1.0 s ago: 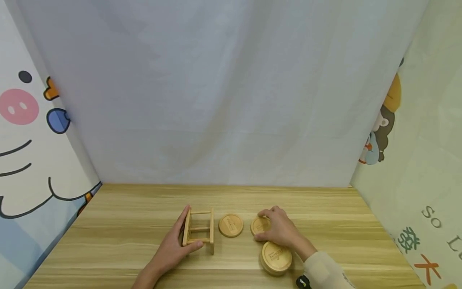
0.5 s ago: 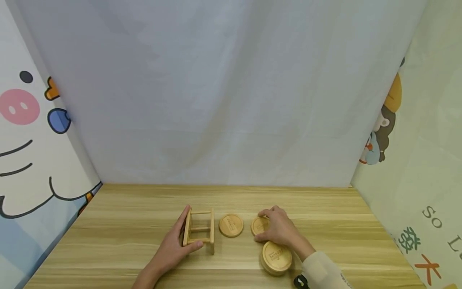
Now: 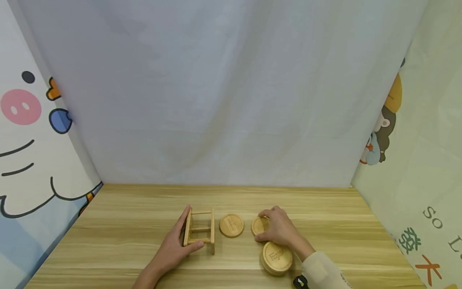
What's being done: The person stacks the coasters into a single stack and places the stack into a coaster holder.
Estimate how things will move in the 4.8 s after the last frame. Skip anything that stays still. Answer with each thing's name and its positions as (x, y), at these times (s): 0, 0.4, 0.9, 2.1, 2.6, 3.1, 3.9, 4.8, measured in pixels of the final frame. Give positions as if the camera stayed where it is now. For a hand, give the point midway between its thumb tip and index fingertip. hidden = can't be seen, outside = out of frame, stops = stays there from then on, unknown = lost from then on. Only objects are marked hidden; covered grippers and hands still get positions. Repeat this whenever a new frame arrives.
round wooden coaster: (262, 227) (262, 227) (263, 225) (268, 223) (269, 227) (271, 232) (273, 240) (279, 247)
right hand: (253, 223) (253, 223) (255, 220) (258, 218) (259, 222) (260, 226) (260, 233) (265, 240)

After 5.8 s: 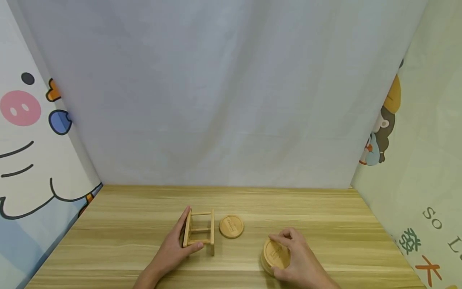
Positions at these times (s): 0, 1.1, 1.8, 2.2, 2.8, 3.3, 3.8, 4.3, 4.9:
right hand: (265, 246) (264, 248) (263, 248) (261, 243) (256, 238) (249, 232) (242, 227) (235, 222) (232, 215)

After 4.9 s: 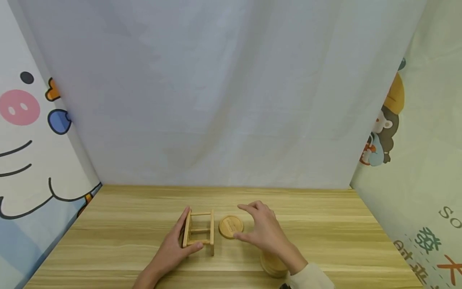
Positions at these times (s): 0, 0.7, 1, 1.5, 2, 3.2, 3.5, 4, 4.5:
right hand: (233, 216) (227, 217) (225, 219) (223, 216) (220, 220) (223, 223) (224, 223) (225, 223) (228, 220)

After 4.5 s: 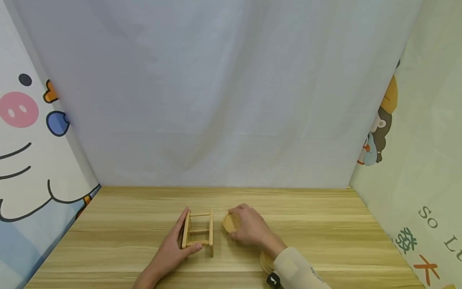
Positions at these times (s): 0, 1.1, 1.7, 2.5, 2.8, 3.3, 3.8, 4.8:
round wooden coaster: (233, 223) (242, 220) (244, 230) (250, 238) (255, 240) (265, 243) (273, 248) (278, 251)
right hand: (228, 219) (236, 216) (236, 224) (241, 232) (244, 233) (254, 237) (261, 239) (265, 243)

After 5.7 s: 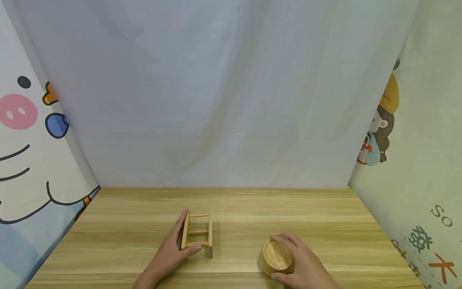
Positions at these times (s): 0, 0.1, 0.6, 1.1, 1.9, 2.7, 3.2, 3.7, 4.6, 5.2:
right hand: (264, 248) (265, 248) (273, 250) (275, 254) (274, 256) (274, 255) stops

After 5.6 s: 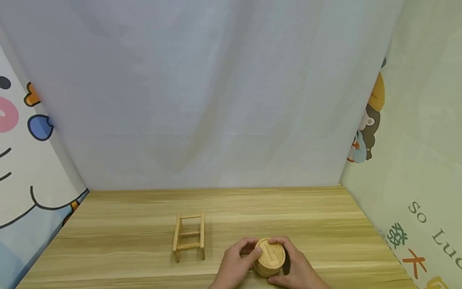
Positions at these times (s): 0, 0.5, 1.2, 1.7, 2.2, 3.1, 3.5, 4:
stack of wooden coasters: (269, 258) (270, 259) (271, 256) (269, 255) (266, 250) (276, 246) stops
left hand: (257, 238) (258, 239) (259, 236) (258, 235) (251, 227) (257, 230) (260, 232) (261, 233)
right hand: (261, 252) (261, 253) (262, 250) (261, 250) (262, 242) (265, 233) stops

